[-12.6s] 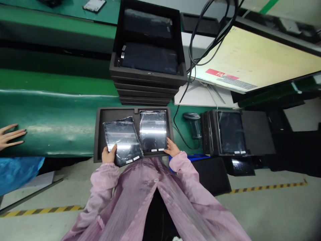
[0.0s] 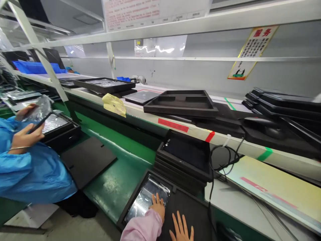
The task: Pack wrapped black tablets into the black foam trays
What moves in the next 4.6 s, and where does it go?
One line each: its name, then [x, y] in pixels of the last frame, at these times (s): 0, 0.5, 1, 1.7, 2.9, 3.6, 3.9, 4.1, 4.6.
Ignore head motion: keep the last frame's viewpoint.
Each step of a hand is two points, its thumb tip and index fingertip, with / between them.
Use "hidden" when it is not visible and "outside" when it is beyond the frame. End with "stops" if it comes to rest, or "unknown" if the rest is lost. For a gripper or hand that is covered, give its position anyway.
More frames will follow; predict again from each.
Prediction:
right hand: [173, 230]/[171, 216] [173, 232]/[171, 216] [170, 231]/[171, 216] [169, 234]/[170, 216] [167, 233]/[169, 216] [166, 233]/[169, 216] [167, 234]/[169, 217] [166, 234]/[169, 216] [166, 237]/[169, 221]

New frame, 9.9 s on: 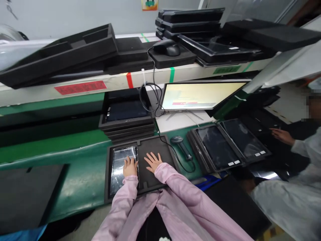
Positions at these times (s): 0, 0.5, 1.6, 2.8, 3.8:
left hand: [137, 161]/[134, 160] [133, 161]/[132, 160] [134, 150]/[131, 153] [129, 150]/[130, 153] [133, 147]/[133, 151]

